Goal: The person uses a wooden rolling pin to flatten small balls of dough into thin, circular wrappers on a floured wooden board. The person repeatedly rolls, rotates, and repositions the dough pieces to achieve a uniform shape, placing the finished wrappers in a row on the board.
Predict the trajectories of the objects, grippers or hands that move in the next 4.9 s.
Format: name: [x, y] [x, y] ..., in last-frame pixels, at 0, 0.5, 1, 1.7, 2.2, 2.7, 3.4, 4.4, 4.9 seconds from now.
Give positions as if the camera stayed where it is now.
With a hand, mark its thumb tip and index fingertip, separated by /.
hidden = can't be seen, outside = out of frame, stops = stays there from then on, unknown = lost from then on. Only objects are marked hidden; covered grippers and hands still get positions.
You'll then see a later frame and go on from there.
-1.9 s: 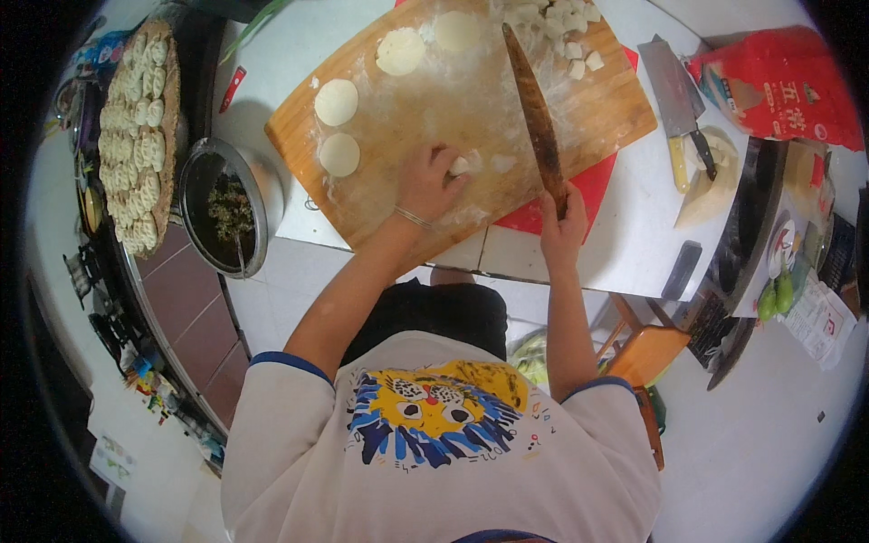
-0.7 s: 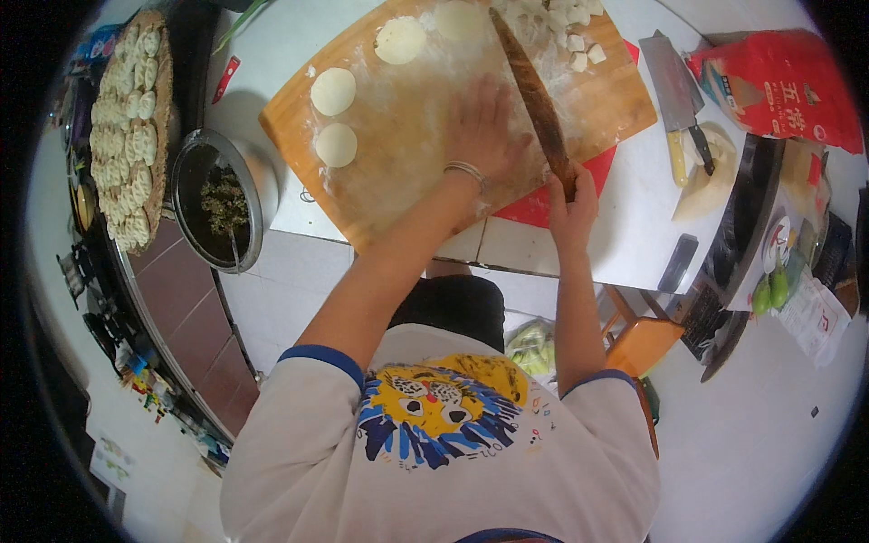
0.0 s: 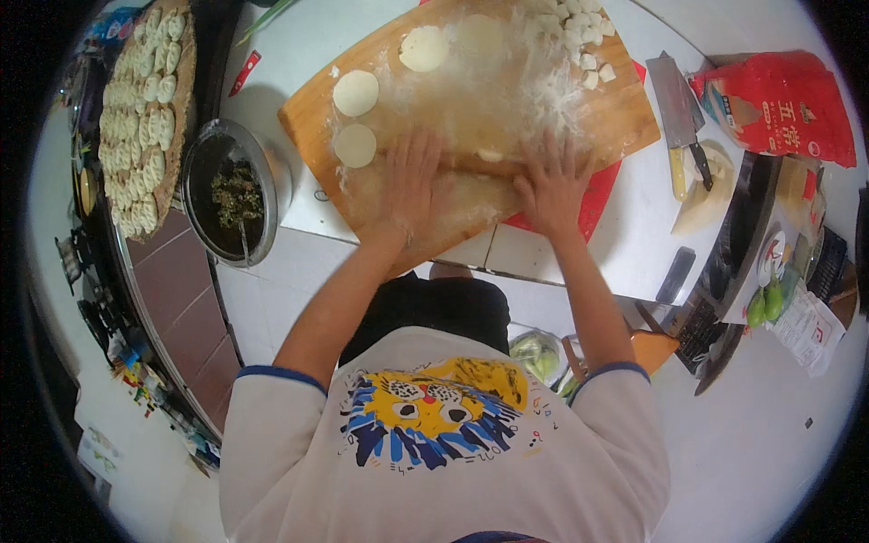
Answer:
tapered wooden rolling pin: [482, 166] [490, 141] [544, 112] [490, 136] [490, 130] [499, 128] [507, 125] [532, 131] [492, 130]
small piece of white dough: [490, 157] [483, 155] [505, 150] [486, 151] [494, 128] [518, 161] [490, 136] [495, 156] [482, 151]
left hand: [450, 166]/[437, 122] [481, 173]/[463, 134] [499, 171]/[493, 138] [450, 149]/[436, 109] [479, 137]/[474, 103] [506, 154]/[502, 142] [474, 106]/[468, 66] [492, 149]/[483, 137] [455, 130]/[445, 87]
right hand: [516, 173]/[522, 137] [527, 174]/[539, 158] [564, 168]/[564, 173] [527, 135]/[535, 97] [530, 156]/[533, 127] [535, 172]/[536, 168] [540, 134]/[556, 102] [560, 180]/[574, 164] [530, 143]/[541, 119]

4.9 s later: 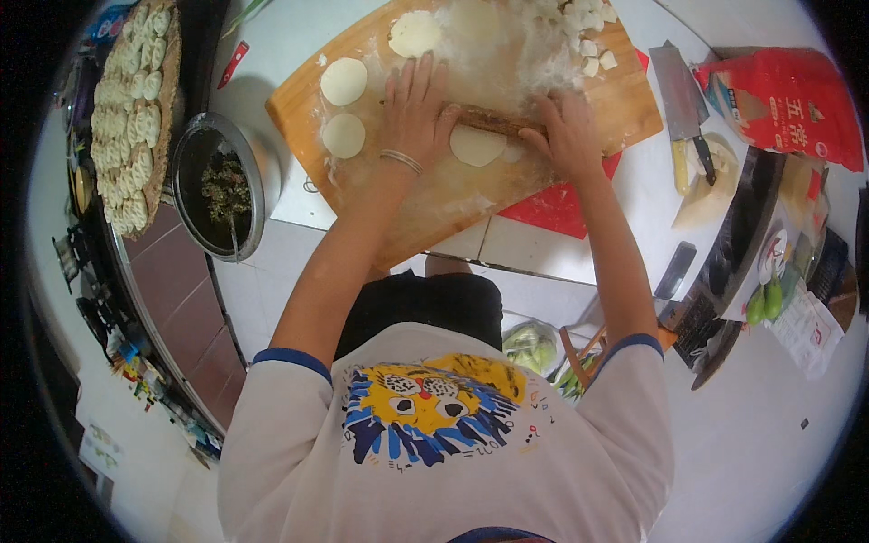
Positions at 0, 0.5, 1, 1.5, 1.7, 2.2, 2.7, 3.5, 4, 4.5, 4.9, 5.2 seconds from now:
tapered wooden rolling pin: [489, 121] [543, 98] [618, 109] [615, 111] [588, 109] [556, 98] [496, 144] [494, 131] [553, 115] [496, 167] [491, 176] [496, 148]
small piece of white dough: [478, 143] [438, 118] [398, 96] stops
small piece of white dough: [591, 67] [591, 67] [591, 67] [532, 123] [507, 148] [501, 147] [494, 146] [506, 148] [512, 149] [508, 154] [497, 173] [499, 155]
left hand: [450, 121]/[441, 76] [499, 173]/[516, 142] [537, 91]/[550, 62] [541, 121]/[542, 99] [504, 162]/[505, 137] [540, 143]/[522, 99] [458, 144]/[446, 101] [496, 174]/[471, 142] [513, 170]/[510, 131] [453, 181]/[440, 135] [452, 194]/[441, 150] [459, 164]/[446, 119]
right hand: [529, 135]/[541, 110] [557, 158]/[571, 144] [598, 170]/[602, 165] [593, 177]/[595, 172] [576, 177]/[580, 171] [570, 169]/[582, 155] [530, 149]/[542, 114] [539, 179]/[545, 174] [578, 170]/[586, 156] [533, 161]/[550, 120] [533, 162]/[544, 124] [545, 133]/[553, 99]

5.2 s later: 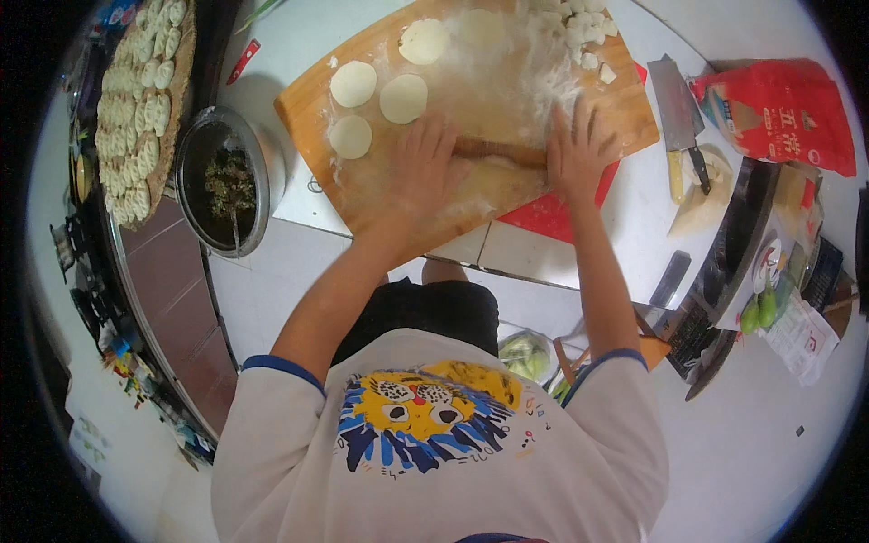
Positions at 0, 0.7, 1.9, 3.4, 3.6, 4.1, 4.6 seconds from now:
tapered wooden rolling pin: [497, 152] [501, 149] [543, 128] [481, 139] [479, 160] [481, 175] [562, 118]
small piece of white dough: [500, 159] [505, 157] [476, 167] [482, 153] [487, 142] [487, 144] [493, 146]
left hand: [460, 167]/[449, 122] [495, 163]/[502, 143] [462, 188]/[451, 165] [435, 157]/[407, 113] [442, 182]/[416, 140] [444, 209]/[428, 168] [494, 137]/[488, 125]
right hand: [544, 138]/[553, 105] [535, 174]/[544, 151] [560, 175]/[561, 180] [512, 136]/[516, 102] [525, 141]/[527, 104] [525, 176]/[530, 143] [564, 180]/[578, 174]

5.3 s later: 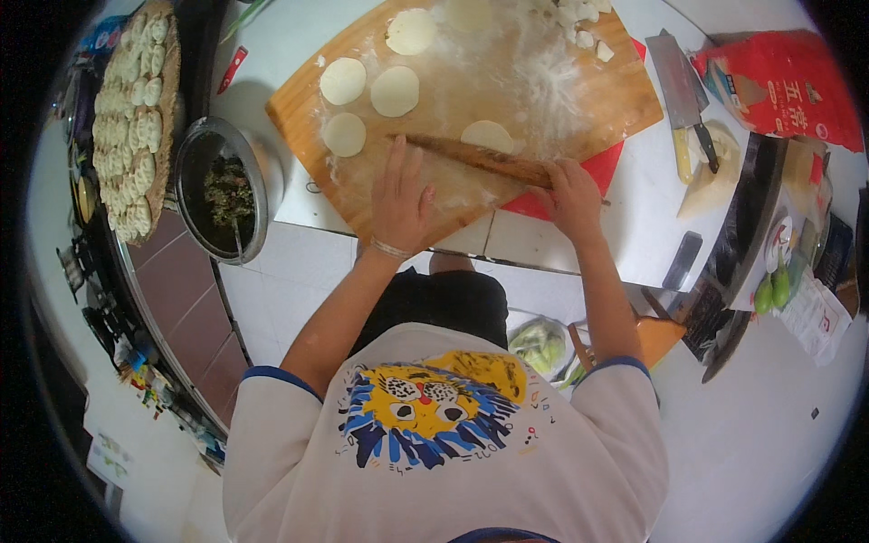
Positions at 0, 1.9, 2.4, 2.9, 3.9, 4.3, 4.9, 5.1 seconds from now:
tapered wooden rolling pin: [489, 160] [581, 104] [547, 103] [548, 103] [475, 158] [488, 113] [481, 137] [473, 162]
left hand: [432, 184]/[418, 153] [530, 14]/outside [481, 169]/[473, 144] [531, 130]/[511, 82] [439, 151]/[421, 109] [476, 161]/[455, 131] [443, 144]/[420, 99] [443, 179]/[421, 135]
right hand: [535, 182]/[548, 155] [578, 174]/[586, 168] [558, 171]/[570, 164] [561, 174]/[575, 165] [507, 150]/[509, 114] [542, 162]/[548, 145] [518, 119]/[523, 80] [511, 155]/[513, 117]

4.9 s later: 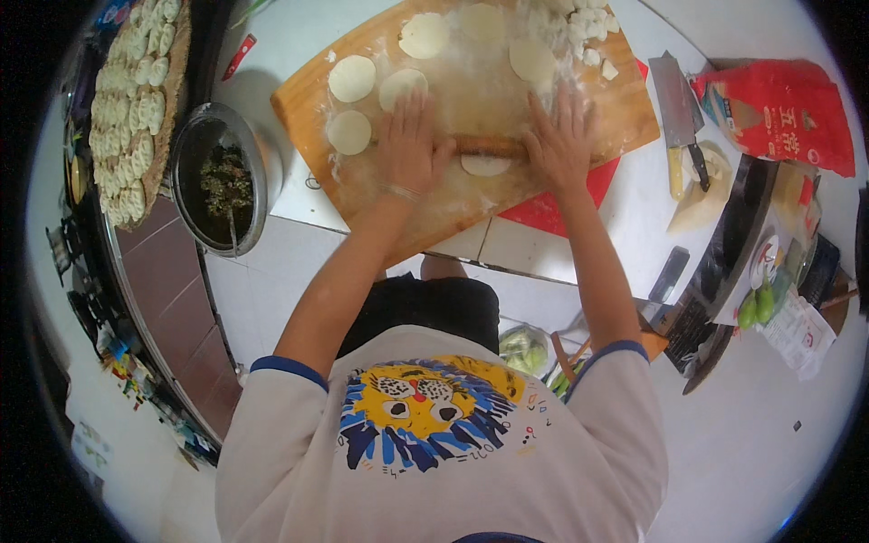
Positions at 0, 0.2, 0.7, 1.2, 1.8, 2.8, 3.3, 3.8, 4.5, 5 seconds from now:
tapered wooden rolling pin: [486, 145] [476, 169] [484, 135] [473, 148] [549, 138] [565, 168] [537, 139] [528, 136] [465, 179] [556, 123]
small piece of white dough: [485, 162] [490, 154] [490, 134] [498, 162] [478, 152] [496, 143] [475, 159] [476, 174] [473, 175] [484, 137]
left hand: [448, 149]/[430, 103] [445, 183]/[428, 139] [438, 128]/[420, 82] [437, 205]/[422, 166] [458, 150]/[451, 129] [491, 157]/[500, 134] [483, 197]/[475, 153] [478, 179]/[441, 148] [424, 194]/[396, 158] [504, 172]/[488, 130]
right hand: [523, 130]/[531, 94] [514, 165]/[518, 128] [521, 105]/[529, 70] [516, 191]/[523, 174] [569, 186]/[548, 211] [570, 213]/[537, 219] [568, 201]/[573, 197] [555, 190]/[568, 181] [507, 199]/[512, 168] [577, 185]/[583, 179]

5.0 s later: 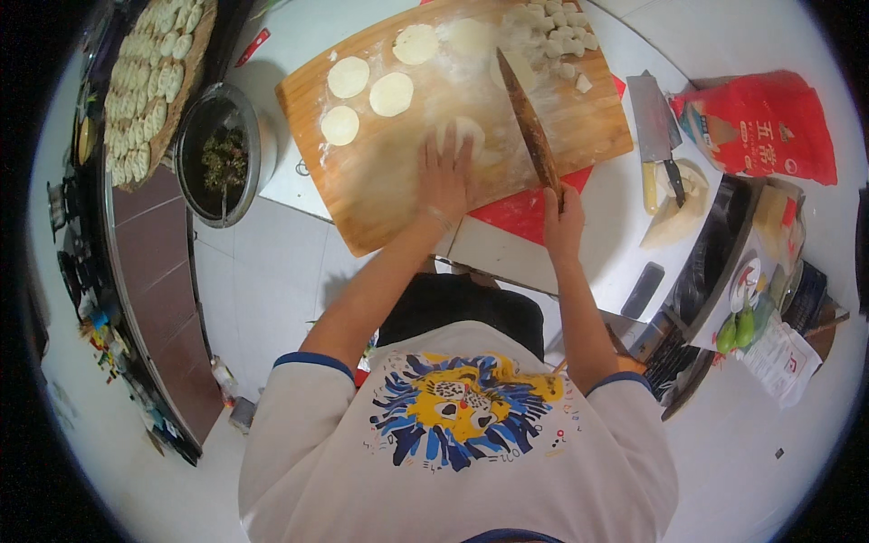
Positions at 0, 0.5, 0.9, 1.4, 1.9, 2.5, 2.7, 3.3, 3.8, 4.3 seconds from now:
tapered wooden rolling pin: [531, 132] [608, 145] [570, 140] [517, 132] [433, 172] [430, 166] [426, 178] [447, 129] [433, 168] [435, 150]
small piece of white dough: [460, 140] [452, 82] stops
small piece of white dough: [584, 84] hidden hidden hidden hidden [431, 172] [429, 178] [456, 156] [438, 167] [437, 169]
left hand: [479, 176]/[466, 135] [583, 100]/[590, 83] [463, 160]/[463, 143] [475, 154]/[452, 115] [387, 178]/[364, 144] [395, 165]/[372, 128] [396, 190]/[371, 154] [445, 161]/[445, 155] [395, 171]/[378, 136] [398, 151]/[377, 113]
right hand: [547, 191]/[555, 186] [600, 213]/[600, 210] [573, 207]/[570, 205] [535, 200]/[539, 195] [477, 190]/[488, 167] [463, 161]/[466, 127] [468, 194]/[469, 166] [489, 181]/[500, 169] [478, 170]/[483, 143] [475, 143]/[483, 106]

